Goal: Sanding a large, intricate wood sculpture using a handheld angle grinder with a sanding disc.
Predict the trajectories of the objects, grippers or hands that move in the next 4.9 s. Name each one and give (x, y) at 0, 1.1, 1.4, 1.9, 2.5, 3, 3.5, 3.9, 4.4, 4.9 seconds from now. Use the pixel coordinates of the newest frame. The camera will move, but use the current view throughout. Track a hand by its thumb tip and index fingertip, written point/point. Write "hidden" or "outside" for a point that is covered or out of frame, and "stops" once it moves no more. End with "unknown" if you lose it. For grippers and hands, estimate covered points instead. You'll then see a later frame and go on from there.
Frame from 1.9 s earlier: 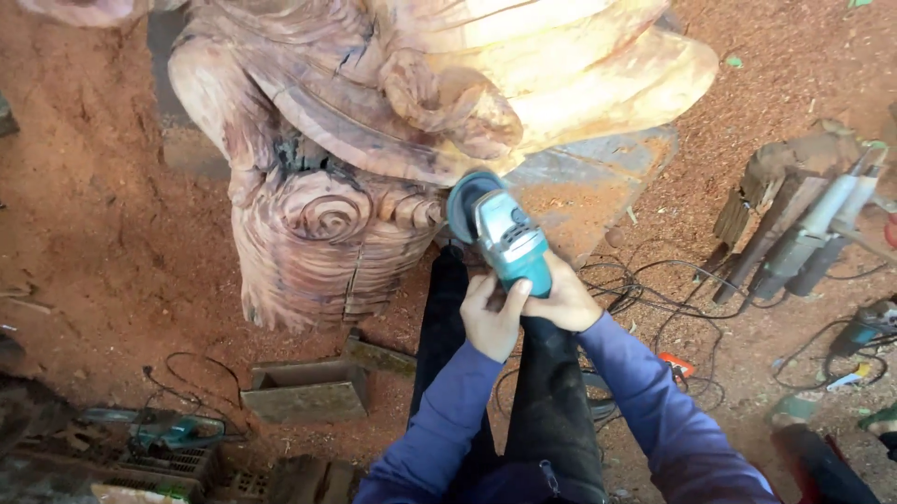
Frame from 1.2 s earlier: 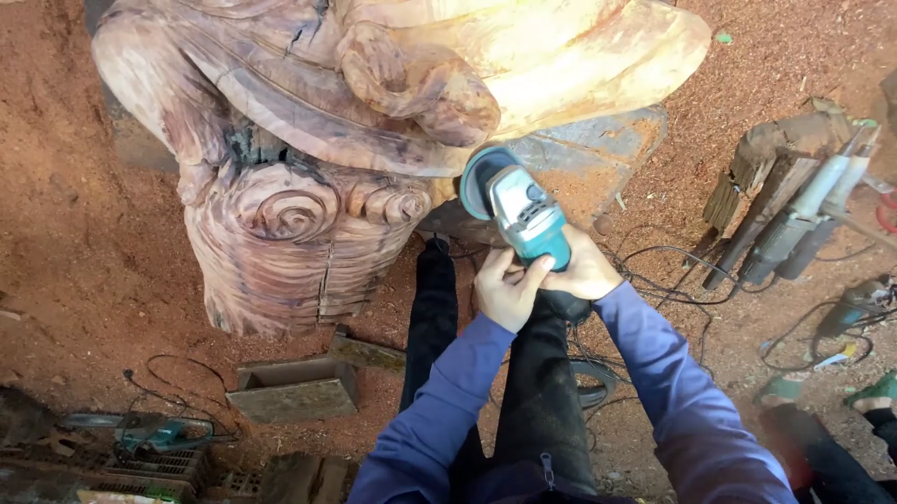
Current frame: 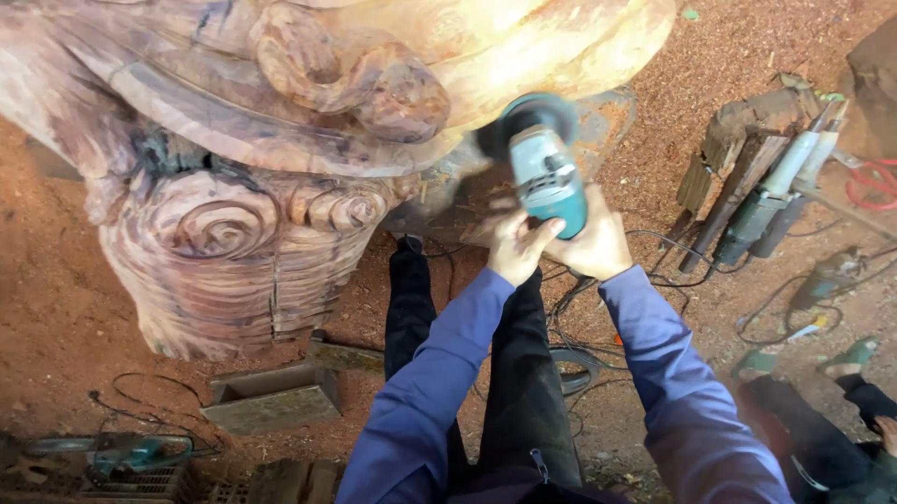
teal and silver angle grinder with sanding disc: (548, 186) (556, 173) (560, 181) (530, 195) (567, 178) (588, 156) (578, 161) (586, 154) (589, 161) (619, 152)
left hand: (561, 223)/(552, 193) (578, 206)/(565, 197) (583, 217)/(563, 207) (547, 225)/(528, 220) (577, 201)/(559, 189) (594, 186)/(584, 166) (581, 190)/(573, 166) (598, 187)/(588, 164) (613, 197)/(594, 178) (640, 177)/(624, 164)
right hand: (536, 221)/(565, 191) (566, 211)/(587, 181) (563, 223)/(584, 195) (526, 231)/(551, 200) (551, 226)/(578, 195) (570, 202)/(607, 163) (574, 202)/(598, 162) (585, 197)/(614, 157) (586, 207)/(619, 160) (620, 208)/(652, 164)

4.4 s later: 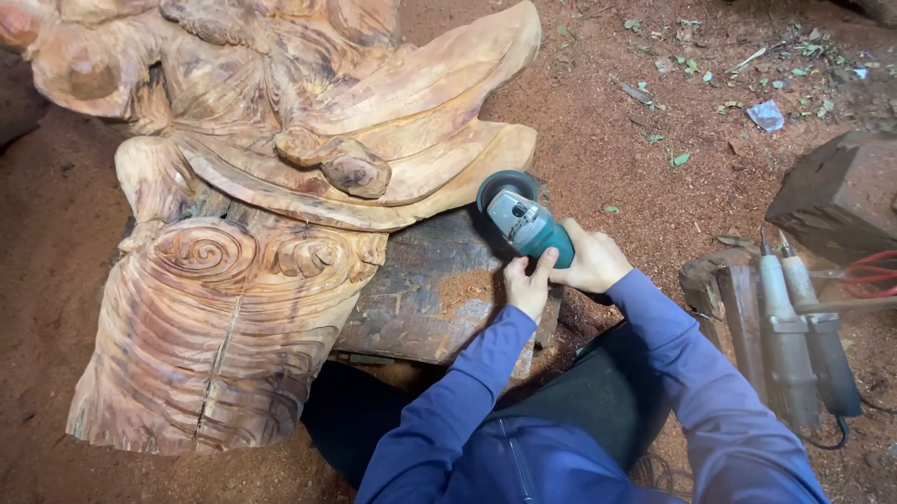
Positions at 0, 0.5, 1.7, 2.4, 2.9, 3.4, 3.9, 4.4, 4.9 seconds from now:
teal and silver angle grinder with sanding disc: (531, 230) (551, 216) (584, 183) (563, 184) (520, 219) (541, 221) (583, 177) (583, 170) (591, 159)
left hand: (561, 250)/(549, 255) (582, 236)/(570, 241) (601, 205)/(586, 213) (582, 199)/(564, 204) (540, 222)/(521, 237) (575, 228)/(557, 237) (600, 199)/(582, 207) (601, 185)/(582, 194) (603, 194)/(599, 177)
right hand: (544, 269)/(560, 231) (569, 253)/(584, 221) (579, 231)/(603, 196) (559, 229)/(581, 198) (531, 263)/(544, 220) (550, 272)/(568, 222) (571, 227)/(594, 196) (579, 227)/(591, 193) (581, 205)/(593, 177)

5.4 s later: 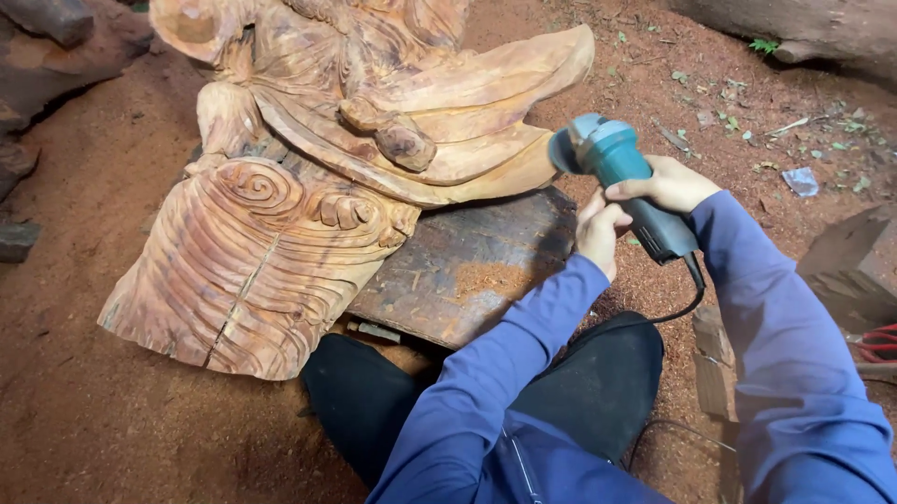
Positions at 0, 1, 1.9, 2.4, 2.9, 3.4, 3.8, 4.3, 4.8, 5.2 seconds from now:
teal and silver angle grinder with sanding disc: (618, 164) (462, 205) (450, 204) (433, 197) (460, 194) (474, 180) (595, 193) (502, 205) (492, 202) (503, 204)
left hand: (627, 213)/(611, 178) (488, 227)/(486, 222) (470, 229)/(473, 242) (460, 221)/(457, 229) (486, 219)/(480, 215) (506, 206)/(491, 202) (593, 231)/(577, 214) (505, 224)/(499, 231) (498, 220)/(492, 230) (505, 216)/(501, 228)
right hand: (603, 192)/(619, 180) (485, 242)/(497, 203) (465, 241)/(486, 208) (445, 235)/(468, 204) (478, 230)/(495, 197) (490, 223)/(507, 188) (564, 247)/(595, 210) (496, 255)/(512, 218) (486, 252)/(502, 216) (491, 248)/(513, 220)

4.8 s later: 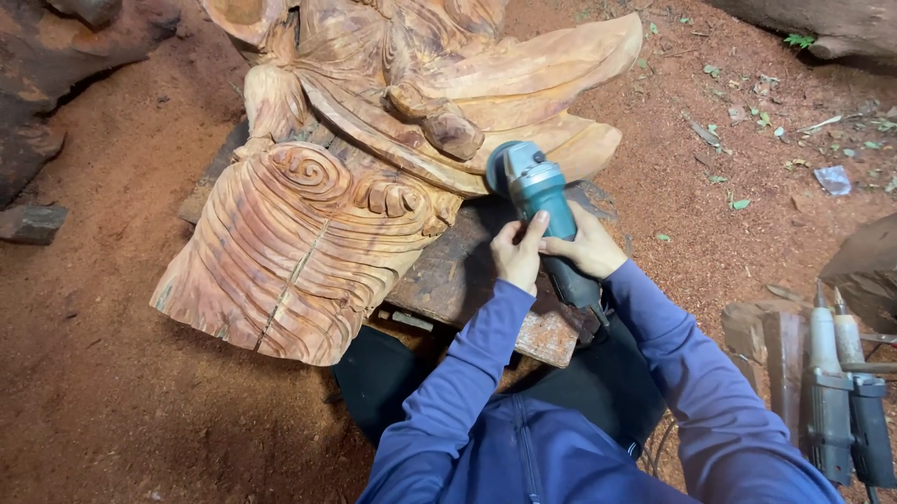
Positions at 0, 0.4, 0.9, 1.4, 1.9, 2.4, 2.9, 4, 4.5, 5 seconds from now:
teal and silver angle grinder with sanding disc: (540, 193) (551, 196) (531, 197) (595, 172) (601, 164) (596, 233) (554, 232) (701, 260) (690, 274) outside
left hand: (547, 211)/(537, 221) (554, 207)/(546, 220) (538, 207)/(529, 220) (593, 182)/(585, 193) (600, 177)/(596, 185) (600, 253)/(590, 258) (567, 253)/(559, 254) (397, 387)/(377, 370) (357, 382)/(324, 377) outside
right hand: (532, 244)/(547, 207) (538, 240)/(558, 212) (524, 240)/(538, 210) (568, 220)/(593, 188) (574, 216)/(608, 182) (587, 286)/(607, 234) (562, 279)/(572, 230) (715, 282)/(686, 248) (715, 274)/(687, 238) outside

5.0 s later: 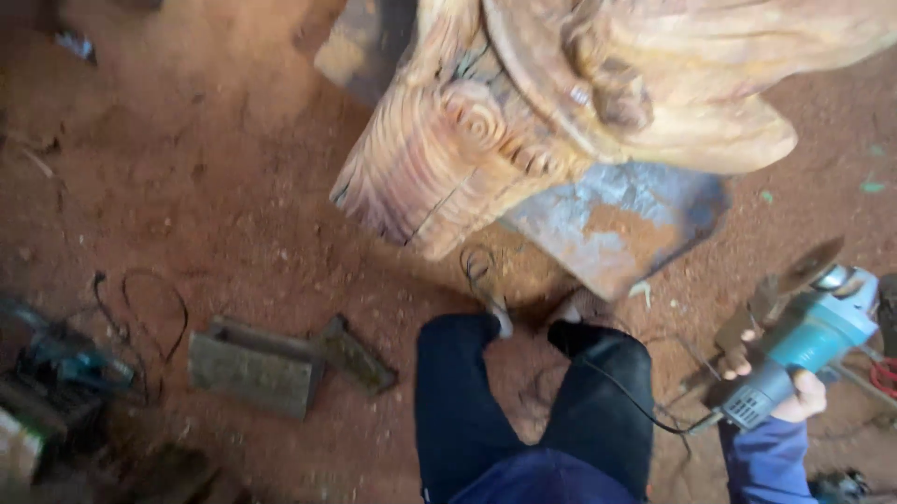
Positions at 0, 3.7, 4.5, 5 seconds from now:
teal and silver angle grinder with sanding disc: (809, 336) outside stops
left hand: (428, 412)/(416, 405) outside outside outside
right hand: (863, 353)/outside outside outside outside

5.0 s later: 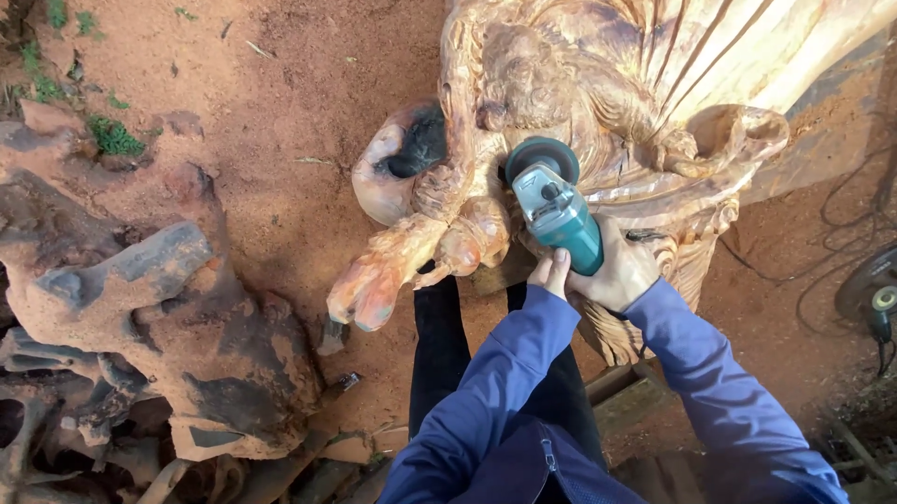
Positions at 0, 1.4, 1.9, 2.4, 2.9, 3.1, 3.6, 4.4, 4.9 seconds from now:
teal and silver angle grinder with sanding disc: (558, 217) (579, 210) (583, 198) (634, 190) (646, 189) (641, 186) (653, 173) (633, 201) (658, 177)
left hand: (565, 248)/(564, 240) (615, 246)/(607, 250) (615, 238)/(607, 246) (662, 224)/(633, 207) (668, 257)/(625, 209) (661, 256)/(620, 204) (684, 247)/(636, 193) (647, 282)/(613, 225) (687, 269)/(644, 210)
right hand: (563, 279)/(590, 225) (589, 265)/(604, 216) (594, 262)/(608, 206) (618, 248)/(635, 204) (619, 246)/(637, 205) (615, 239)/(631, 198) (632, 230)/(638, 189) (600, 259)/(611, 223) (636, 221)/(630, 201)

